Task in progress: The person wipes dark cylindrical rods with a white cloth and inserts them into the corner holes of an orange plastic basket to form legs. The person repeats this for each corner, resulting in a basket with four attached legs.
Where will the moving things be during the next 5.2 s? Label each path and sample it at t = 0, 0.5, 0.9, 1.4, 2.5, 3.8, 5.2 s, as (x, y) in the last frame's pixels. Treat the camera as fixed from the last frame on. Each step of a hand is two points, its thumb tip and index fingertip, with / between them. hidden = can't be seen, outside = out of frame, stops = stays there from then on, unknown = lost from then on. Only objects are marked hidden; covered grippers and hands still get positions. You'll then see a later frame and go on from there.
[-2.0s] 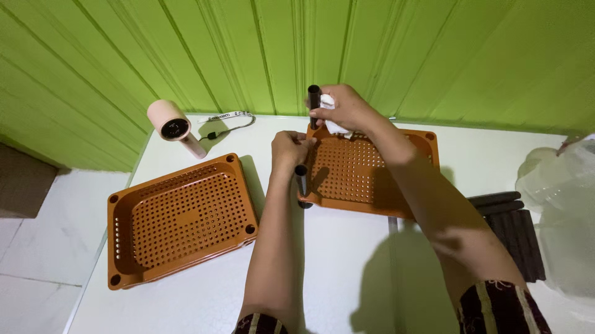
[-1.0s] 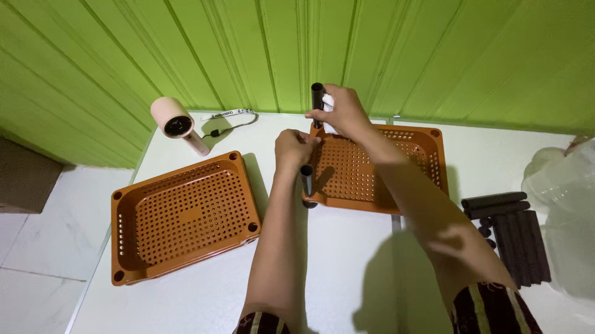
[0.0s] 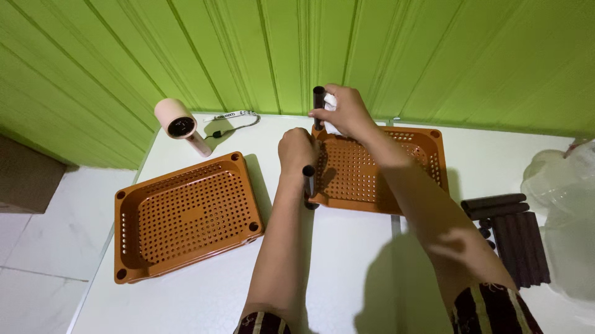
white cloth: (330, 101) (331, 103) (332, 105) (334, 118) (335, 118) (333, 118) (554, 180)
left hand: (313, 141)/(309, 143) (316, 143)/(311, 143) (316, 142)/(311, 143) (316, 142)/(311, 145) (316, 142)/(312, 144) (320, 145)/(313, 145) (306, 119)/(290, 90)
right hand: (310, 115)/(321, 105) (314, 117)/(320, 107) (312, 115)/(317, 103) (315, 116)/(318, 106) (317, 117)/(319, 107) (317, 114)/(320, 106) outside/(564, 125)

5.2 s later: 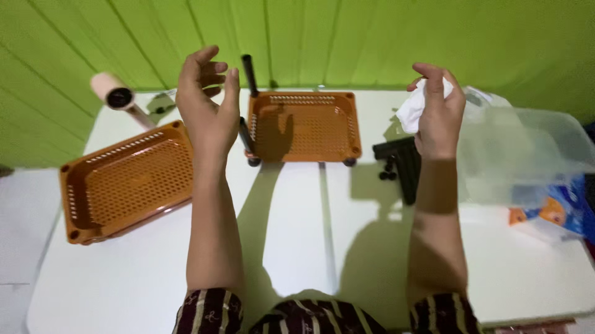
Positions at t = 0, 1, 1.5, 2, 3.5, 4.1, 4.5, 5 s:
white cloth: (416, 106) (474, 137) (462, 136) (334, 129) (357, 115) (336, 131) (369, 118) (325, 140)
dark cylindrical rod: (394, 144) (407, 141) (377, 98) (342, 115) (354, 123) (340, 118) (355, 127) (320, 129)
left hand: (232, 73)/(216, 50) (384, 146)/(386, 143) (371, 118)/(373, 112) (327, 147)/(330, 123) (338, 152)/(342, 137) (329, 141)/(336, 136) (341, 154)/(343, 147) (305, 128)/(301, 109)
right hand: (438, 67)/(416, 67) (490, 110)/(472, 102) (495, 120)/(492, 103) (348, 107)/(344, 88) (364, 101)/(342, 109) (343, 111)/(324, 119) (375, 99)/(355, 108) (326, 124)/(320, 142)

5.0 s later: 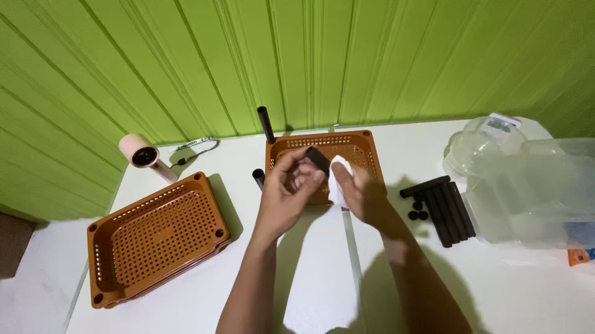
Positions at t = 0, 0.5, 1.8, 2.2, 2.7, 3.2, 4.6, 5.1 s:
white cloth: (337, 180) (330, 193) (328, 200) (325, 193) (338, 196) (336, 208) (322, 204) (326, 208)
dark cylindrical rod: (332, 173) (325, 177) (326, 186) (326, 186) (330, 204) (323, 195) (325, 189) (313, 189)
left hand: (317, 173)/(311, 153) (309, 168)/(311, 157) (312, 173)/(316, 160) (311, 162)/(313, 162) (309, 164)/(318, 163) (299, 159)/(311, 156) (317, 169)/(323, 161) (283, 156)/(299, 152)
right hand: (337, 165)/(333, 181) (323, 176)/(317, 193) (321, 186)/(311, 186) (318, 179)/(317, 183) (327, 180)/(319, 192) (325, 187)/(314, 203) (316, 182)/(309, 185) (319, 186)/(312, 207)

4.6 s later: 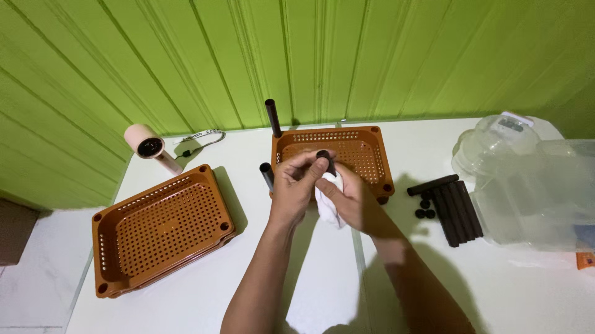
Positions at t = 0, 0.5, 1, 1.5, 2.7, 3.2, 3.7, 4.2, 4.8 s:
white cloth: (328, 198) (332, 202) (322, 201) (336, 194) (383, 154) (377, 159) (366, 163) (396, 172) (375, 171)
dark cylindrical rod: (331, 183) (319, 182) (317, 173) (337, 194) (362, 160) (369, 170) (363, 170) (378, 173) (365, 181)
left hand: (323, 162)/(330, 155) (289, 148)/(306, 144) (298, 148)/(296, 140) (327, 169)/(334, 155) (347, 189)/(349, 180) (359, 193)/(365, 192) (359, 194)/(343, 186) (363, 202)/(374, 202) (361, 200)/(363, 195)
right hand: (323, 175)/(315, 178) (325, 180)/(318, 200) (313, 178)/(306, 171) (338, 165)/(328, 196) (395, 136)/(373, 140) (384, 136)/(362, 148) (378, 139)/(364, 149) (402, 150)/(365, 150) (381, 150)/(359, 163)

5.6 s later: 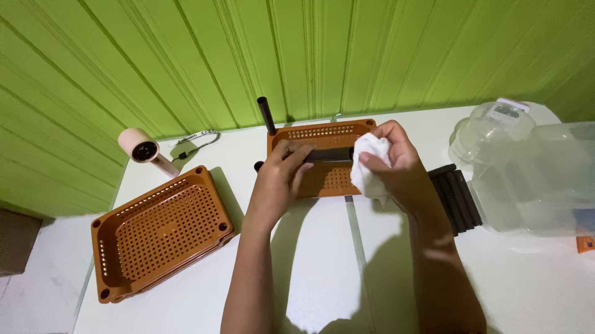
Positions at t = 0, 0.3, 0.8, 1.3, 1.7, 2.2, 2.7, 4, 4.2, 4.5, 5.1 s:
white cloth: (369, 166) (365, 176) (369, 175) (345, 165) (350, 166) (329, 175) (327, 180) (328, 179) (314, 184) (335, 175) (318, 188)
dark cylindrical rod: (330, 155) (325, 165) (327, 168) (342, 157) (344, 161) (329, 169) (324, 173) (308, 164) (306, 162) (309, 157) (303, 166)
left hand: (309, 164)/(312, 147) (302, 166)/(308, 150) (308, 177)/(314, 161) (342, 184)/(341, 177) (346, 188)/(345, 186) (315, 158)/(319, 152) (309, 153)/(311, 149) (301, 151)/(297, 134) (301, 147)/(293, 132) (306, 153)/(293, 135) (298, 149)/(294, 132)
right hand: (365, 153)/(371, 139) (353, 173)/(349, 163) (359, 171)/(364, 166) (349, 146)/(336, 138) (352, 146)/(338, 150) (327, 162)/(325, 168) (321, 166)/(319, 183) (321, 168)/(315, 180) (310, 177)/(311, 172) (329, 155)/(316, 164) (312, 174)/(311, 180)

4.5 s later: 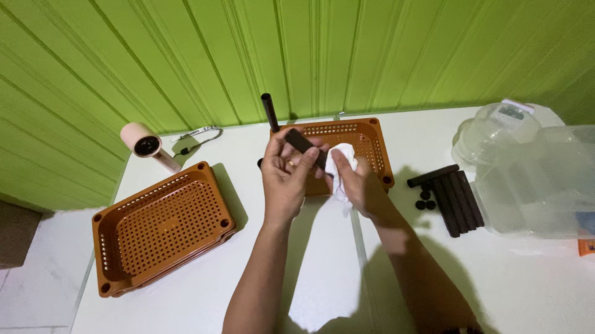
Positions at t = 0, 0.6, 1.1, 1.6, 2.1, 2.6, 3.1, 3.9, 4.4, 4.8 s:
white cloth: (340, 173) (324, 187) (323, 183) (321, 188) (328, 183) (332, 189) (344, 175) (346, 174) (363, 157) (387, 146)
dark cylindrical rod: (315, 155) (309, 164) (323, 164) (323, 167) (332, 169) (321, 168) (312, 149) (297, 146) (311, 147) (368, 160)
left hand: (312, 150)/(299, 132) (304, 147)/(300, 130) (315, 152)/(317, 141) (320, 154)/(319, 144) (322, 155)/(323, 146) (302, 146)/(301, 139) (310, 147)/(310, 132) (293, 140)/(292, 132) (310, 146)/(299, 140) (361, 173)/(360, 173)
right hand: (335, 153)/(321, 162) (318, 172)/(316, 179) (324, 167)/(321, 163) (317, 173)/(316, 165) (329, 163)/(324, 162) (323, 176)/(319, 186) (341, 148)/(328, 169) (337, 167)/(339, 164) (368, 136)/(350, 130) (389, 130)/(375, 133)

